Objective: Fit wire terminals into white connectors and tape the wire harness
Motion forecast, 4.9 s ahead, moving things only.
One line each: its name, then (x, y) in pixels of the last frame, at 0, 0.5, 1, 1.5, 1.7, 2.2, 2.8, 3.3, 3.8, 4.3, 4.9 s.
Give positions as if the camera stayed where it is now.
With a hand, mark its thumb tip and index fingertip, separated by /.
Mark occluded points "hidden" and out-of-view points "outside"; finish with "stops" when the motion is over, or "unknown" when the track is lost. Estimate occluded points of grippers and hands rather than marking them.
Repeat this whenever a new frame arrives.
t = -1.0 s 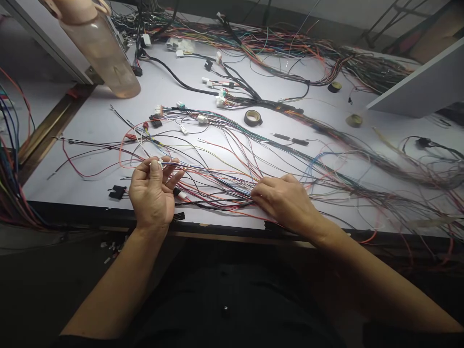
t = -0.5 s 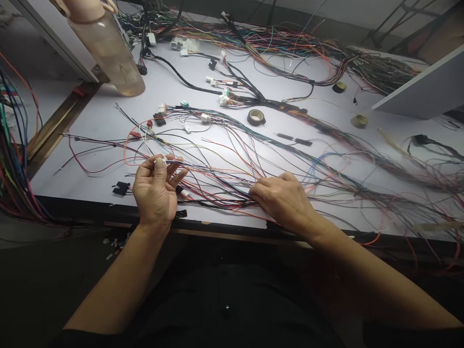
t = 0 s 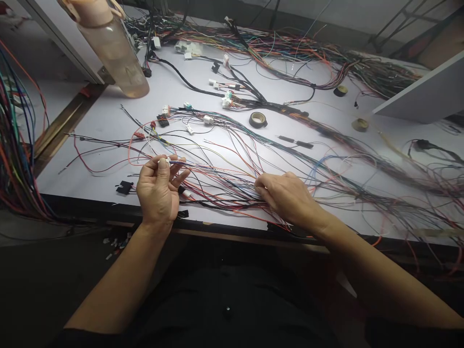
white connector with wires: (166, 159) (168, 160) (171, 158) (174, 156) (176, 155) (157, 159) (161, 169) (163, 170) (166, 171) (170, 172) (175, 172)
blue wire with metal terminal: (257, 185) (251, 177) (282, 138) (172, 199) (170, 197) (190, 180) (182, 180) (178, 180) (180, 177) (185, 176) (186, 175)
left hand: (194, 164)/(191, 165) (193, 164)/(191, 164) (194, 162)/(191, 163) (194, 162)/(191, 163) (196, 162)/(193, 162) (188, 166)/(188, 165) (191, 174)/(193, 170) (191, 176)/(196, 171) (194, 178)/(199, 173) (199, 180)/(202, 174) (203, 180)/(205, 175)
right hand: (286, 192)/(286, 196) (285, 183)/(280, 189) (344, 135)/(320, 140) (203, 210)/(200, 208) (198, 209)/(195, 205) (226, 189)/(222, 191) (215, 185)/(217, 196) (213, 186)/(214, 195) (214, 185)/(217, 195) (220, 184)/(222, 194) (217, 182)/(220, 190)

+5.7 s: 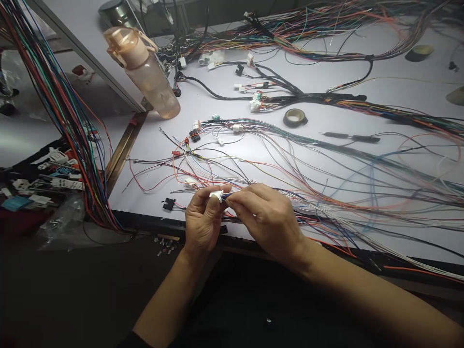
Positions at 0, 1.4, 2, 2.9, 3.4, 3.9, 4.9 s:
white connector with wires: (217, 196) (207, 185) (214, 147) (216, 141) (220, 140) (220, 140) (241, 122)
blue wire with metal terminal: (225, 197) (219, 190) hidden hidden hidden hidden hidden
black-taped wire harness with connectors: (303, 98) (303, 98) (303, 98) (303, 98) (303, 98) (287, 95) (303, 107)
left hand: (242, 203)/(243, 195) (235, 192)/(236, 182) (272, 166)/(275, 163) (258, 149)/(262, 161) (259, 146)/(262, 161) (261, 144)/(264, 160) (272, 126)/(273, 135)
right hand: (260, 206)/(256, 212) (260, 202)/(258, 188) (284, 178)/(283, 189) (301, 107)/(300, 101) (291, 87)/(286, 85) (281, 86)/(280, 93) (283, 121)/(279, 127)

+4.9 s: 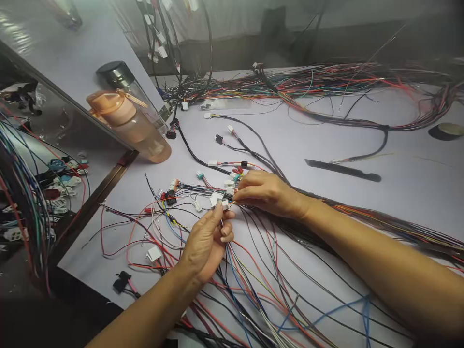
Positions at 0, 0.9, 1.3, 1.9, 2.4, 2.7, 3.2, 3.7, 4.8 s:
white connector with wires: (216, 199) (225, 194) (224, 195) (214, 202) (218, 201) stops
left hand: (251, 211)/(254, 213) (245, 212)/(260, 218) (244, 209)/(263, 213) (232, 205)/(244, 212) (240, 209)/(243, 209) (242, 211)/(244, 208) (241, 210)/(245, 208) (241, 209)/(241, 208) (239, 206)/(240, 201)
right hand: (265, 205)/(263, 206) (268, 201)/(268, 202) (269, 199)/(269, 202) (271, 192)/(272, 197) stops

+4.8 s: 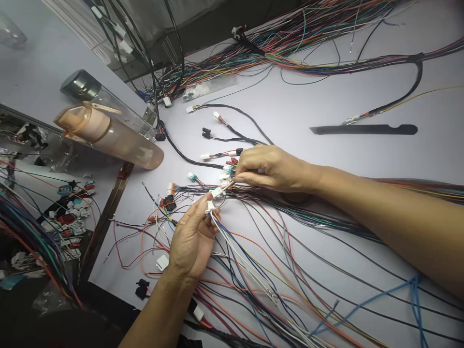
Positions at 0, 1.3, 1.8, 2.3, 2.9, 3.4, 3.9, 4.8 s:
white connector with wires: (210, 207) (215, 206) (211, 213) (212, 211) (213, 211) (207, 214) (202, 221) (154, 261)
black-taped wire harness with connectors: (289, 176) (295, 175) (290, 177) (290, 176) (293, 175) (266, 180) (242, 223) (242, 223)
left hand: (233, 206)/(236, 199) (237, 205)/(240, 197) (240, 206)/(243, 205) (239, 207)/(243, 200) (241, 205)/(243, 204) (240, 207)/(243, 214) (239, 214)/(241, 223) (201, 288)/(225, 254)
right hand: (263, 183)/(267, 187) (257, 191)/(259, 192) (255, 198)/(259, 198) (255, 196)/(261, 197) (258, 194)/(253, 195) (248, 209)/(255, 202) (259, 249)/(270, 267) (225, 289)/(241, 291)

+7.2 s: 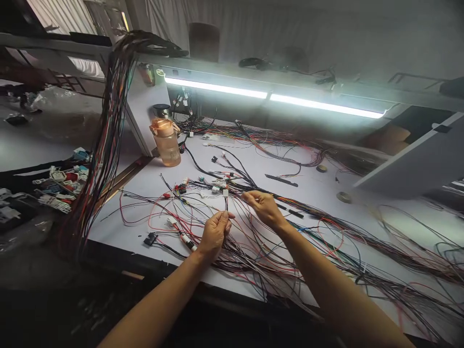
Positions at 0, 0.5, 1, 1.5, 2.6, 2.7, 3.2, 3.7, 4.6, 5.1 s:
white connector with wires: (225, 192) (225, 193) (228, 195) (234, 200) (242, 200) (241, 200) (235, 195) (241, 199) (258, 213) (255, 209)
black tape roll: (258, 195) (256, 197) (246, 217) (237, 226) (238, 223) (238, 224) (240, 224) (236, 224) (242, 221) (241, 217)
left hand: (256, 216)/(259, 223) (256, 217)/(262, 220) (258, 218)/(264, 220) (252, 217)/(262, 238) (260, 221)/(259, 228) (260, 221)/(259, 227) (260, 222)/(260, 223) (258, 223)/(262, 230) (268, 237)/(268, 239) (273, 242)/(269, 238)
right hand: (271, 198)/(269, 207) (284, 202)/(284, 206) (282, 219)/(277, 227) (275, 234)/(267, 237) (271, 236)/(277, 247) (272, 235)/(278, 246) (273, 232)/(281, 245) (268, 235)/(271, 244) (274, 243)/(268, 241) (280, 217)/(270, 225)

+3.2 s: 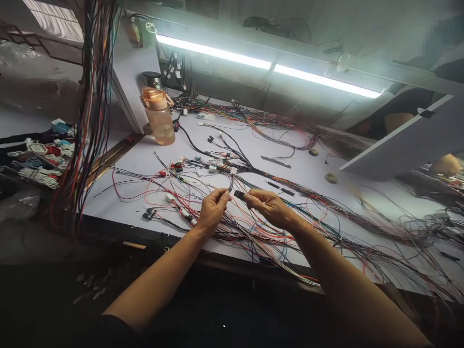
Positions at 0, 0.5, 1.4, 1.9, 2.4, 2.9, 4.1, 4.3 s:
white connector with wires: (233, 171) (240, 174) (256, 188) (254, 184) (244, 186) (238, 177) (241, 174) (246, 176)
black tape roll: (240, 195) (236, 197) (241, 194) (240, 190) (232, 187) (240, 199) (247, 197) hidden
left hand: (258, 197)/(258, 198) (256, 197)/(260, 204) (266, 209)/(266, 212) (271, 213)/(267, 211) (270, 208)/(259, 202) (262, 203)/(259, 199) (271, 204)/(270, 204) (272, 207)/(270, 206)
right hand: (272, 203)/(278, 216) (266, 207)/(268, 216) (271, 215)/(265, 214) (278, 190)/(268, 199) (258, 206)/(267, 206) (261, 215)/(261, 214) (268, 210)/(263, 216) (268, 209)/(259, 210)

